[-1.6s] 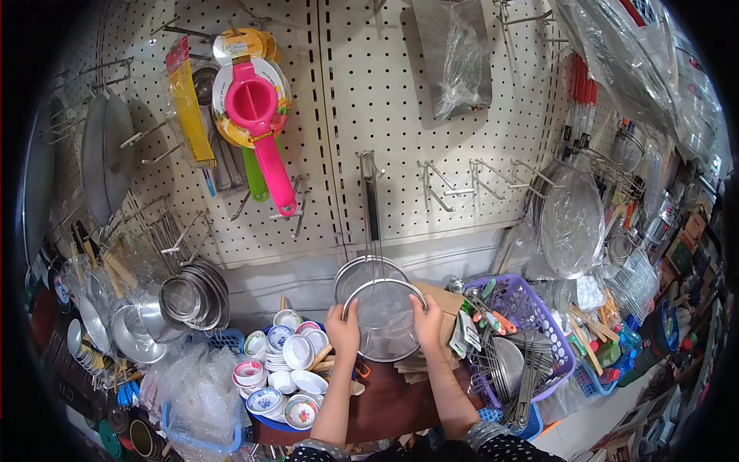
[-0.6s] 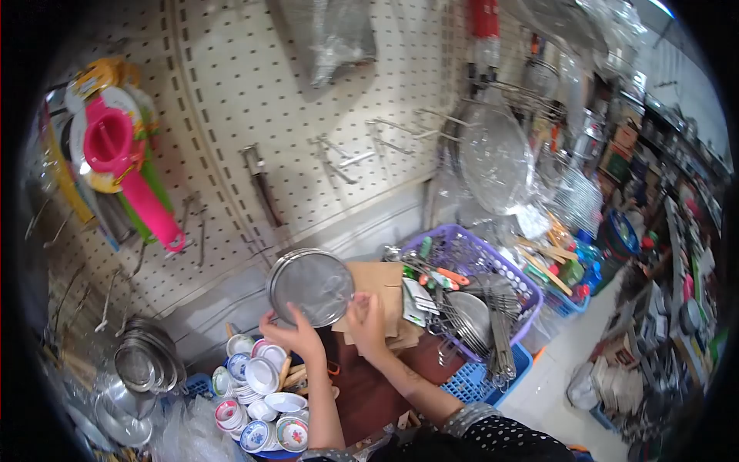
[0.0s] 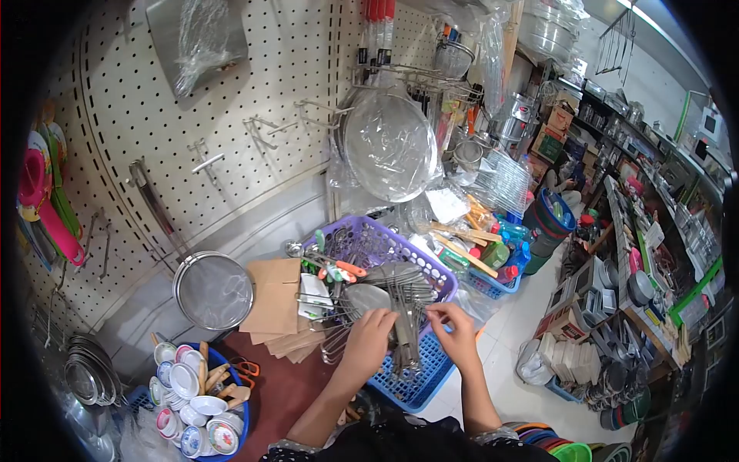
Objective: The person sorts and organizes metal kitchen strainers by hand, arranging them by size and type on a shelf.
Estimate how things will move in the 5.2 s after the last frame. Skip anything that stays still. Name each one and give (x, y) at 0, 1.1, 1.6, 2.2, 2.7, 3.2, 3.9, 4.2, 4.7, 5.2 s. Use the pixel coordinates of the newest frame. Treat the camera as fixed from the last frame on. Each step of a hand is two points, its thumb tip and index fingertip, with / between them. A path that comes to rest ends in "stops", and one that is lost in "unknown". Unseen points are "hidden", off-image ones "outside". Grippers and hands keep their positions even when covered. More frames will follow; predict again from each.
long-handled metal mesh strainer: (395, 277) (398, 272) (402, 278) (386, 362) (275, 410) (250, 366) (239, 344) (226, 318) (217, 294) (216, 295)
left hand: (390, 329)/(397, 316) (402, 309)/(407, 295) (400, 293)/(381, 268) (341, 358)/(338, 362) (229, 404)/(234, 406) (214, 378)/(223, 378) (202, 353)/(211, 354) (192, 325)/(201, 330) (190, 302)/(182, 313) (197, 313)/(172, 322)
right hand: (429, 318)/(429, 310) (403, 285)/(394, 279) (428, 264)/(421, 257) (296, 320)/(303, 308) (284, 379)/(289, 368) (269, 332)/(284, 341) (257, 313)/(263, 317) (244, 291)/(251, 294) (233, 268)/(248, 259) (237, 276)/(252, 264)

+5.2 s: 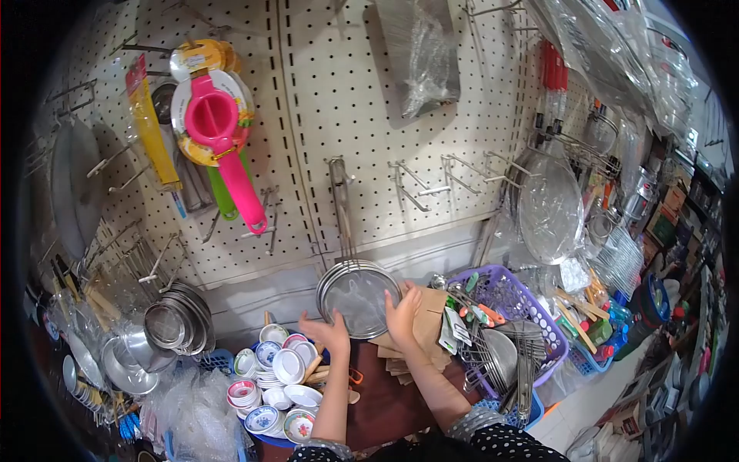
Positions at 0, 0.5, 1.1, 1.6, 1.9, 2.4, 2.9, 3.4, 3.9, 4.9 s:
long-handled metal mesh strainer: hidden (522, 334) (522, 334) (522, 329) (522, 328) (541, 327) (538, 342) (469, 397) (389, 395) (371, 337)
left hand: (334, 312)/(303, 311) (452, 353)/(451, 339) (523, 365)/(533, 353) (513, 338)/(516, 332) (510, 337)/(515, 330) (524, 337)/(529, 322) (517, 350)/(515, 343) (446, 384)/(433, 390) (347, 387)/(350, 387) (339, 324)/(336, 332)
right hand: (388, 292)/(406, 285) (464, 355)/(470, 332) (545, 354)/(544, 349) (533, 332)/(532, 329) (536, 337)/(534, 330) (555, 342)/(559, 332) (564, 342)/(566, 333) (496, 361)/(501, 356) (418, 360)/(423, 361) (394, 308)/(399, 307)

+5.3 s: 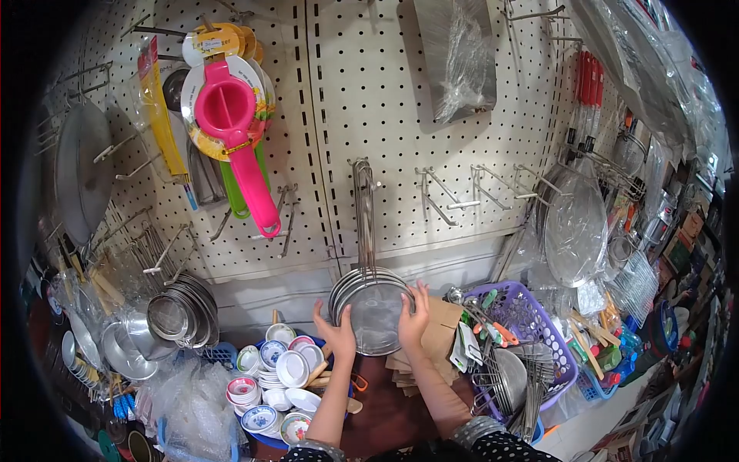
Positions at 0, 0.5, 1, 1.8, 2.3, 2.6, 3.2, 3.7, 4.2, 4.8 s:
long-handled metal mesh strainer: hidden hidden hidden (541, 357) (541, 357) (541, 357) (553, 343) (529, 348) (530, 342) (523, 336)
left hand: (345, 308)/(321, 303) (344, 298)/(329, 287) (376, 343)/(348, 316) (523, 419)/(538, 407) (520, 416)/(536, 407) (527, 407)/(543, 396) (548, 410)/(562, 401) (540, 402)/(551, 394) (552, 384)/(560, 377) (572, 392)/(585, 381)
right hand: (405, 296)/(409, 286) (401, 292)/(405, 278) (402, 339)/(419, 311) (541, 409)/(537, 396) (542, 406)/(540, 399) (542, 388)/(542, 377) (547, 379)/(549, 369) (530, 359)/(548, 347) (527, 371)/(534, 354) (517, 372)/(526, 352)

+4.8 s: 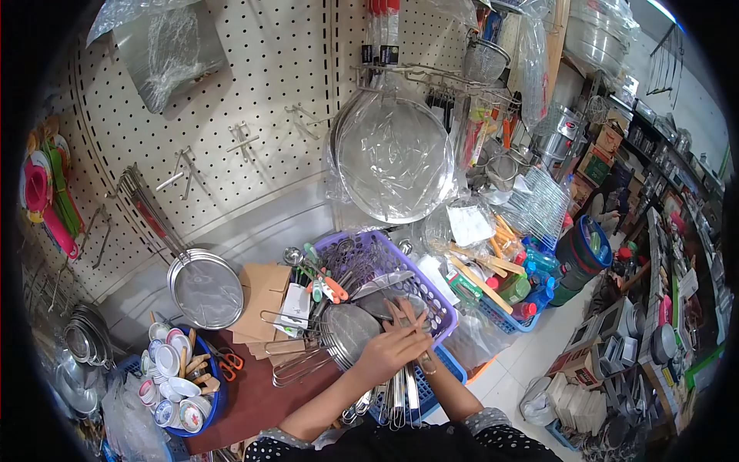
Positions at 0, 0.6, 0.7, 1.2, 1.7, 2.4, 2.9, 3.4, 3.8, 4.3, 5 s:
long-handled metal mesh strainer: (383, 284) (401, 285) (401, 286) (365, 323) (283, 397) (214, 393) (208, 370) (210, 324) (209, 296) stops
left hand: (416, 354)/(429, 341) (400, 380)/(407, 375) (390, 379)/(397, 376) (221, 386)/(219, 394) (210, 373)/(198, 352) (175, 389)/(183, 395) (170, 366)/(177, 365) (179, 322)/(184, 326) (182, 298)/(173, 300) (182, 300)/(164, 307) (327, 380)/(326, 373)
right hand: (381, 325)/(386, 302) (391, 305)/(402, 297) (404, 300)/(416, 296) (386, 304)/(412, 283) (288, 359)/(288, 352) (222, 360)/(228, 357) (216, 335)/(221, 333) (215, 292)/(221, 290) (217, 266)/(225, 266) (211, 286)/(218, 276) (359, 353)/(355, 342)

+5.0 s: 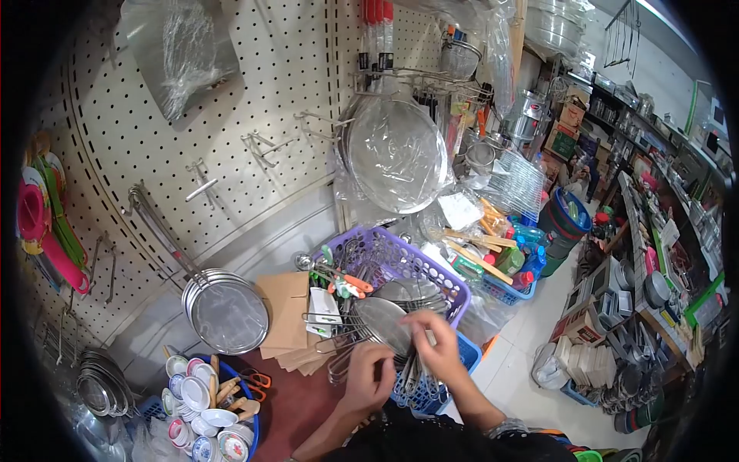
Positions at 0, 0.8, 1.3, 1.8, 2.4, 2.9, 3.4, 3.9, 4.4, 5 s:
long-handled metal mesh strainer: (409, 295) (415, 291) (417, 286) (421, 299) (359, 398) (247, 411) (238, 380) (241, 347) (226, 317) (222, 321)
left hand: (390, 361)/(390, 353) (414, 309)/(412, 297) (402, 297)/(402, 283) (396, 305)/(395, 297) (319, 387)/(314, 383) (202, 408)/(205, 402) (195, 368)/(202, 370) (205, 336)/(207, 339) (196, 312)/(190, 319) (198, 320)/(183, 322)
right hand: (412, 328)/(407, 319) (429, 308)/(427, 301) (423, 304)/(421, 298) (448, 291)/(444, 283) (371, 352)/(370, 342) (249, 367)/(248, 356) (240, 340)/(242, 331) (243, 313)/(245, 303) (231, 285)/(229, 271) (240, 303)/(239, 275)

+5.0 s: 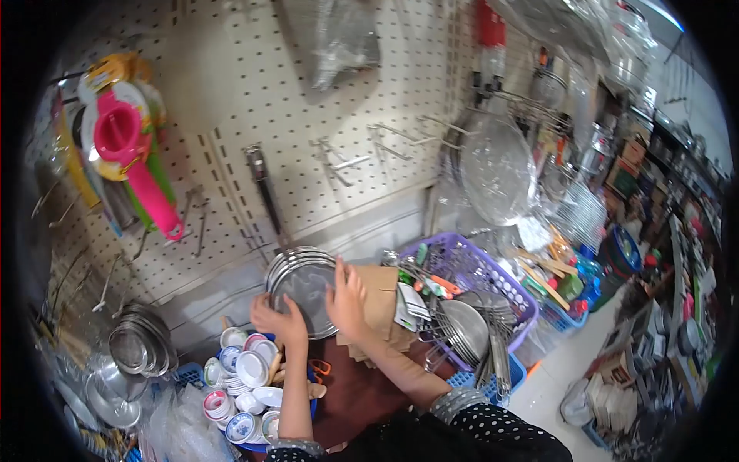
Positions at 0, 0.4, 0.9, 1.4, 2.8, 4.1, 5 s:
long-handled metal mesh strainer: hidden (488, 304) (488, 304) (492, 301) (502, 343) (328, 357) (310, 301)
left hand: (284, 295)/(266, 294) (366, 363)/(353, 359) (501, 327)/(502, 319) (480, 309)/(480, 303) (482, 325)/(468, 321) (309, 321)/(300, 328) (286, 280)/(274, 285)
right hand: (334, 285)/(340, 257) (390, 366)/(385, 337) (525, 322)/(522, 315) (498, 308)/(498, 307) (498, 305)/(493, 299) (326, 311)/(314, 299) (307, 266)/(306, 262)

